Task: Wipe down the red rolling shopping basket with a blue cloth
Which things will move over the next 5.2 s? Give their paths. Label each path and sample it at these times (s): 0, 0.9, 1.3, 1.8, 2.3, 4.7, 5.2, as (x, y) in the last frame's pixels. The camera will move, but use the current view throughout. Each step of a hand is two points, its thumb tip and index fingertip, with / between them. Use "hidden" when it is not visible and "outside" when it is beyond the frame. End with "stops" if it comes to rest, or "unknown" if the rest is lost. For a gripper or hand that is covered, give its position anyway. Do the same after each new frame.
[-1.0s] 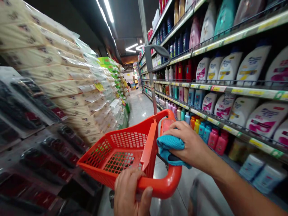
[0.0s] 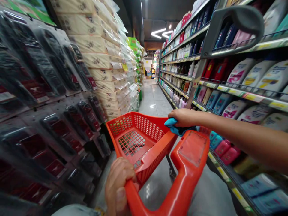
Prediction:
red rolling shopping basket: (146, 147) (150, 150) (170, 153) (179, 155) (182, 149) (163, 142) (181, 136)
blue cloth: (176, 126) (198, 147) (219, 173) (195, 189) (147, 176) (212, 130) (205, 123)
left hand: (122, 187)/(134, 188) (123, 171)/(132, 181) (154, 192)/(158, 194) (162, 183)/(162, 188) (150, 173)/(153, 182) (163, 139)/(164, 127) (190, 172)/(201, 147)
right hand: (177, 124)/(174, 124) (212, 160)/(188, 143) (212, 189)/(209, 173) (185, 197)/(194, 193) (149, 183)/(148, 169) (207, 135)/(206, 126) (202, 122)/(200, 123)

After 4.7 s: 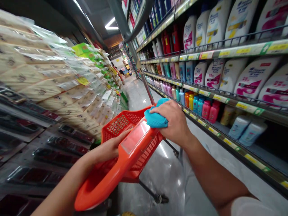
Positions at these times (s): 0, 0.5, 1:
red rolling shopping basket: (130, 144) (122, 140) (112, 144)
blue cloth: (156, 116) (157, 109) (145, 157)
left hand: (128, 142)/(129, 129) (139, 166)/(142, 140) (120, 182)/(118, 160)
right hand: (155, 122)/(149, 116) (154, 110)/(153, 111) (139, 161)/(127, 155)

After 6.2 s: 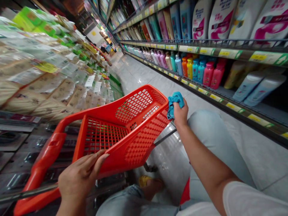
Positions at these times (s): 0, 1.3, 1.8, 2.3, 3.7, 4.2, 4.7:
red rolling shopping basket: (117, 133) (118, 141) (118, 136) (116, 134) hidden hidden (119, 147)
blue cloth: (175, 104) (171, 112) (165, 124) (159, 137) (156, 137) (149, 126) (142, 115)
left hand: (100, 158)/(101, 151) (173, 152)/(167, 157) (160, 170)/(155, 162) (150, 153)/(143, 151) unknown
right hand: (173, 103)/(172, 100) (167, 109)/(168, 108) unknown

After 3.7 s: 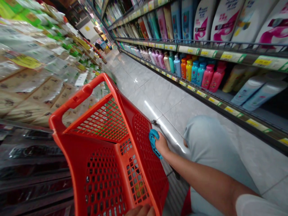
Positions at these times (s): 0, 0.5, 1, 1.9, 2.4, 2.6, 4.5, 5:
red rolling shopping basket: hidden hidden (113, 159) (114, 176) (105, 178) (99, 172) (112, 177) (114, 174)
blue cloth: (155, 143) (147, 131) (140, 119) (127, 175) (133, 146) (134, 140) (166, 193) (160, 207)

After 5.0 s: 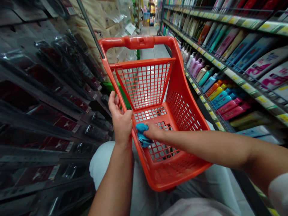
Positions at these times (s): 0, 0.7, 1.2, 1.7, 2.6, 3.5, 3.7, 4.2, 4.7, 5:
red rolling shopping basket: (153, 117) (154, 120) (157, 120) (159, 114) (153, 98) (147, 95) (152, 86) (159, 85) (160, 87) (160, 88)
blue cloth: (171, 162) (165, 171) (192, 125) (179, 77) (173, 90) (203, 68) (168, 99) (182, 91) (173, 101) (161, 112)
left hand: (132, 111)/(115, 91) (130, 113)/(111, 91) (127, 111)/(112, 91) (128, 103)/(117, 84) (161, 125)/(160, 117) (138, 125)/(132, 121) (158, 106)/(152, 107) (169, 98)/(160, 107) (171, 93)/(162, 107) (170, 93)/(161, 106)

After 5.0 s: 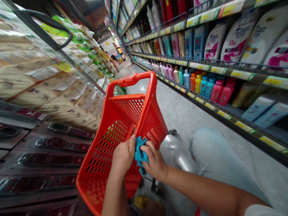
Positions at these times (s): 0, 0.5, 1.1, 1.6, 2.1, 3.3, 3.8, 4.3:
red rolling shopping basket: (124, 138) (123, 138) (122, 137) (120, 137) (120, 137) (129, 134) (128, 129) (131, 121)
blue cloth: (141, 154) (144, 153) (151, 145) (146, 170) (145, 169) (173, 128) (173, 134) hidden
left hand: (134, 137)/(135, 152) (134, 135)/(135, 149) (135, 135)/(134, 147) (135, 134)/(134, 147) (140, 136)/(136, 146) (134, 149)/(128, 157) (161, 115)/(151, 105) (136, 130)/(140, 127)
right hand: (147, 153)/(141, 143) (151, 152)/(147, 143) (153, 149)/(153, 139) (151, 176)/(146, 164) (151, 167)/(148, 156) (177, 123)/(177, 118) (173, 125)/(171, 125) unknown

